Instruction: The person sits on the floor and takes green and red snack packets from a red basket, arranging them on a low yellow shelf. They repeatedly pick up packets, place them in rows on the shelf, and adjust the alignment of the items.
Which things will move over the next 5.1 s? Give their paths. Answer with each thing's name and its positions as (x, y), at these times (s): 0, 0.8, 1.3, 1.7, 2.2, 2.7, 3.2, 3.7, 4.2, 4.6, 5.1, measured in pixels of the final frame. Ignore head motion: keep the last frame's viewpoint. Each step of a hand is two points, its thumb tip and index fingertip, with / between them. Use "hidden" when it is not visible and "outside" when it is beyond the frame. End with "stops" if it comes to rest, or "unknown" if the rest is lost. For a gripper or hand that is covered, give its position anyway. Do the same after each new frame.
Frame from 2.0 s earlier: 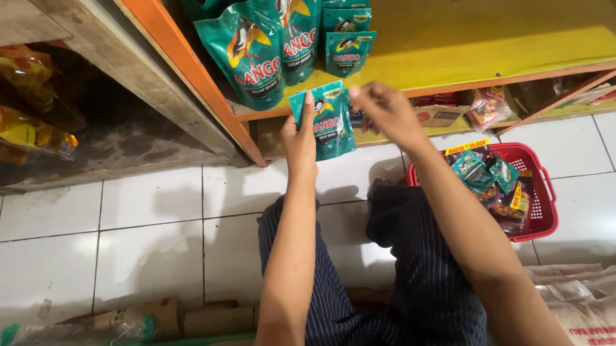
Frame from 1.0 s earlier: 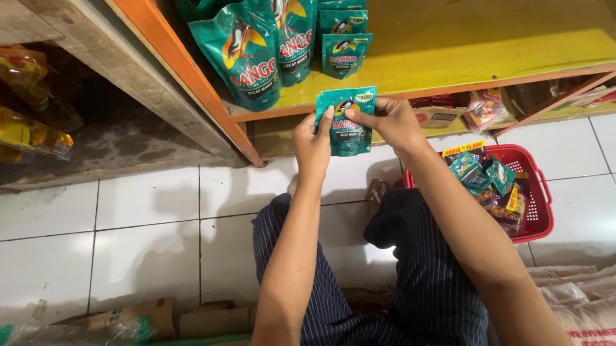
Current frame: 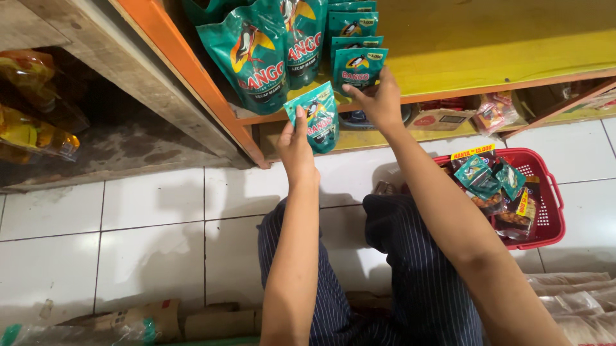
small green Bango packet: (359, 70) (350, 55) (361, 39) (361, 39) (361, 39) (361, 39) (361, 39) hidden hidden hidden hidden
small green Bango packet: (315, 117) (319, 119) (331, 111) (336, 114) (347, 66) (349, 63) (349, 61) (349, 56) stops
small green Bango packet: (476, 176) (476, 176) (476, 176) (476, 176) (476, 176) (476, 176) (476, 176) (476, 176) (461, 171) (455, 182) (500, 150)
left hand: (298, 109)/(309, 107) (302, 111)/(313, 109) (309, 102)/(321, 98) (322, 104)/(330, 103) (308, 102)/(322, 97) (310, 103)/(327, 100) (321, 102)/(333, 97) (419, 131)/(421, 118) (477, 144)/(475, 134) (498, 156)/(498, 144) (507, 166)/(482, 125)
right hand: (345, 88)/(366, 77) (343, 73)/(368, 64) (348, 73)/(379, 47) (350, 112)/(345, 110) (348, 77)/(359, 71) (347, 83)/(368, 63) (348, 87)/(370, 67) (445, 126)/(461, 112) (460, 182)/(474, 167) (458, 184)/(471, 181) (515, 154)/(503, 145)

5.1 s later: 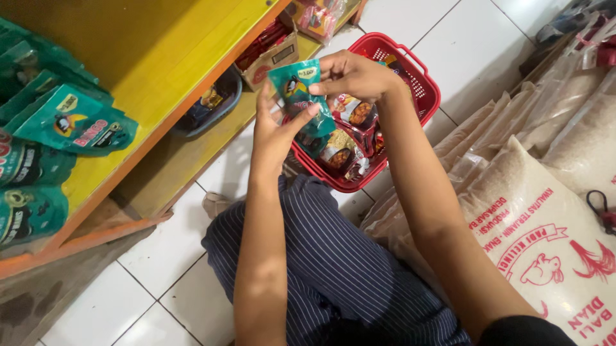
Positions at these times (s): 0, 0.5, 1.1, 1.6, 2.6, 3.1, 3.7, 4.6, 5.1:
small green Bango packet: (301, 94) (302, 111) (303, 118) (449, 191) (569, 249) (572, 258) (550, 208) (142, 176) (98, 204)
small green Bango packet: (366, 78) (369, 79) (366, 64) (529, 185) (579, 251) (583, 261) (544, 207) (132, 178) (109, 121)
left hand: (313, 108)/(272, 79) (308, 116)/(308, 113) (304, 118)/(305, 116) (450, 181)/(453, 163) (603, 236)/(597, 235) (613, 241)/(592, 239) (561, 191)/(552, 181) (115, 171)/(125, 160) (72, 208)/(89, 199)
right hand: (311, 91)/(299, 88) (354, 105)/(347, 81) (376, 71)/(374, 64) (572, 213)/(574, 214) (608, 240)/(593, 223) (601, 243)/(580, 233) (571, 191)/(542, 186) (144, 150)/(163, 139) (121, 99)/(128, 103)

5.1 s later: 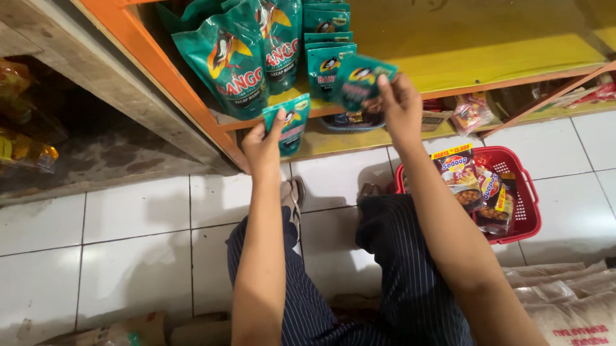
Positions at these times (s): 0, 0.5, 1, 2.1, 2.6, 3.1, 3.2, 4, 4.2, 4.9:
small green Bango packet: (289, 125) (303, 120) (319, 117) (321, 121) (343, 148) (352, 137) (354, 138) (351, 138) (348, 128) (377, 69)
small green Bango packet: (363, 84) (375, 63) (380, 50) (390, 54) (375, 76) (399, 45) (396, 47) (377, 51) (376, 40) (376, 40)
left hand: (281, 115)/(284, 116) (293, 106)/(298, 109) (312, 103)/(315, 107) (308, 104)/(316, 107) (349, 109)/(353, 113) (346, 111)/(346, 108) (349, 113)/(348, 109) (345, 110)/(344, 109) (335, 103)/(339, 100) (328, 99)/(325, 82)
right hand: (382, 77)/(377, 82) (380, 70)/(384, 75) (382, 74)/(385, 70) (401, 66)/(398, 72) (380, 82)/(377, 89) (404, 60)/(398, 63) (404, 59)/(399, 63) (382, 66)/(382, 56) (395, 64)/(406, 59) (392, 65)/(388, 64)

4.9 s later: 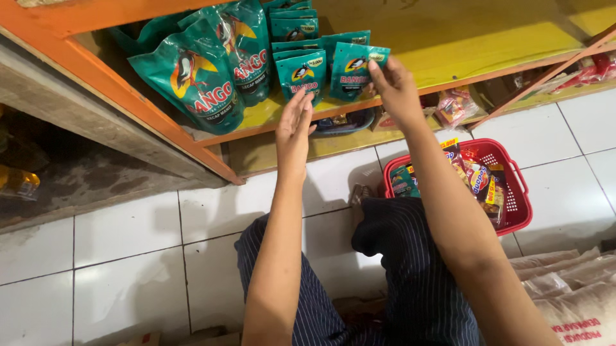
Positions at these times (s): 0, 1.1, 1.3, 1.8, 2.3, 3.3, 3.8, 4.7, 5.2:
small green Bango packet: (356, 71) (343, 58) stops
small green Bango packet: (402, 181) (402, 181) (402, 181) (408, 180) (431, 157) (381, 155) (358, 95) (346, 71) (348, 74)
left hand: (307, 106)/(303, 89) (362, 124)/(366, 114) (416, 146)/(418, 136) (456, 145)/(455, 140) (416, 136)/(401, 123) (375, 128)/(371, 137) (306, 101)/(314, 90) (313, 111)/(322, 109) (315, 110)/(324, 108)
right hand: (371, 66)/(367, 66) (402, 99)/(417, 78) (453, 143)/(463, 127) (408, 188)/(421, 182) (437, 163)/(438, 160) (387, 140)/(386, 137) (369, 87)/(365, 89) (342, 91)/(362, 77) (347, 100)/(362, 80)

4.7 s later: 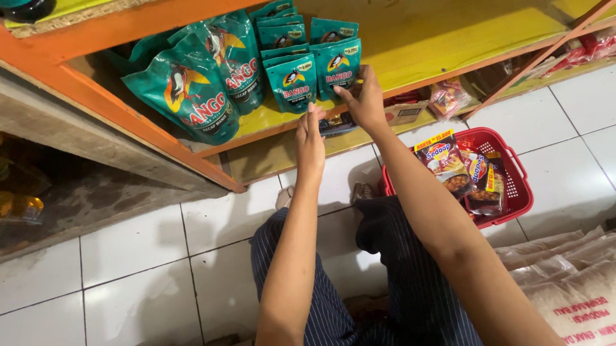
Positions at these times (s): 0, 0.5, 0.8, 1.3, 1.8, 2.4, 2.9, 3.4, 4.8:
dark red Sedaap pouch: (445, 163) (445, 163) (445, 163) (445, 163) (433, 168) (444, 124) (415, 129) (404, 119) (357, 127)
dark red Sedaap pouch: (413, 189) (413, 189) (413, 189) (413, 189) (413, 189) (413, 189) (413, 189) (414, 186) (404, 40)
left hand: (309, 109)/(318, 108) (311, 108)/(319, 106) (336, 108)/(348, 107) (432, 136)/(431, 136) (424, 137)/(418, 134) (421, 110)/(420, 110) (395, 118)/(396, 122) (383, 107)/(384, 107) (343, 109)/(346, 112)
right hand: (336, 88)/(355, 73) (342, 97)/(355, 76) (391, 92)/(394, 80) (448, 165)/(462, 160) (431, 172)/(439, 166) (449, 138)/(451, 135) (401, 188)/(424, 176) (403, 178)/(403, 170) (375, 85)/(422, 46)

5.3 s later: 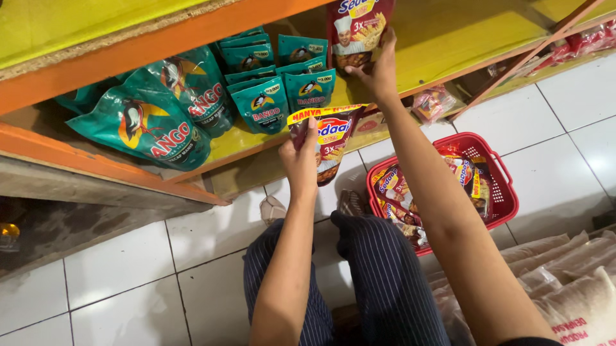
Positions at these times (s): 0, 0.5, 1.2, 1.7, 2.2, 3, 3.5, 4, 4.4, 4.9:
dark red Sedaap pouch: (326, 141) (342, 136) (381, 64) (367, 53) (371, 40) (373, 72) stops
dark red Sedaap pouch: (359, 31) outside outside outside hidden hidden hidden hidden hidden hidden
dark red Sedaap pouch: (395, 187) (395, 187) (395, 187) (395, 187) (395, 187) (395, 187) (399, 186) (401, 171) (434, 158) (462, 145)
left hand: (311, 122)/(316, 126) (327, 119)/(334, 122) (343, 110)/(346, 96) (347, 119)/(335, 109) (348, 121)/(339, 113) (398, 145)/(399, 140) (400, 138)/(401, 137) (389, 133)/(389, 131) (395, 131)/(396, 126) (438, 134)/(439, 140)
right hand: (347, 68)/(388, 25) (369, 146)/(365, 124) (420, 51)/(404, 54) (347, 105)/(385, 67) (354, 94)/(382, 64) (425, 175)/(439, 173) (403, 192)/(423, 193) (409, 174)/(406, 171) (455, 169)/(444, 173) (477, 176)/(482, 177)

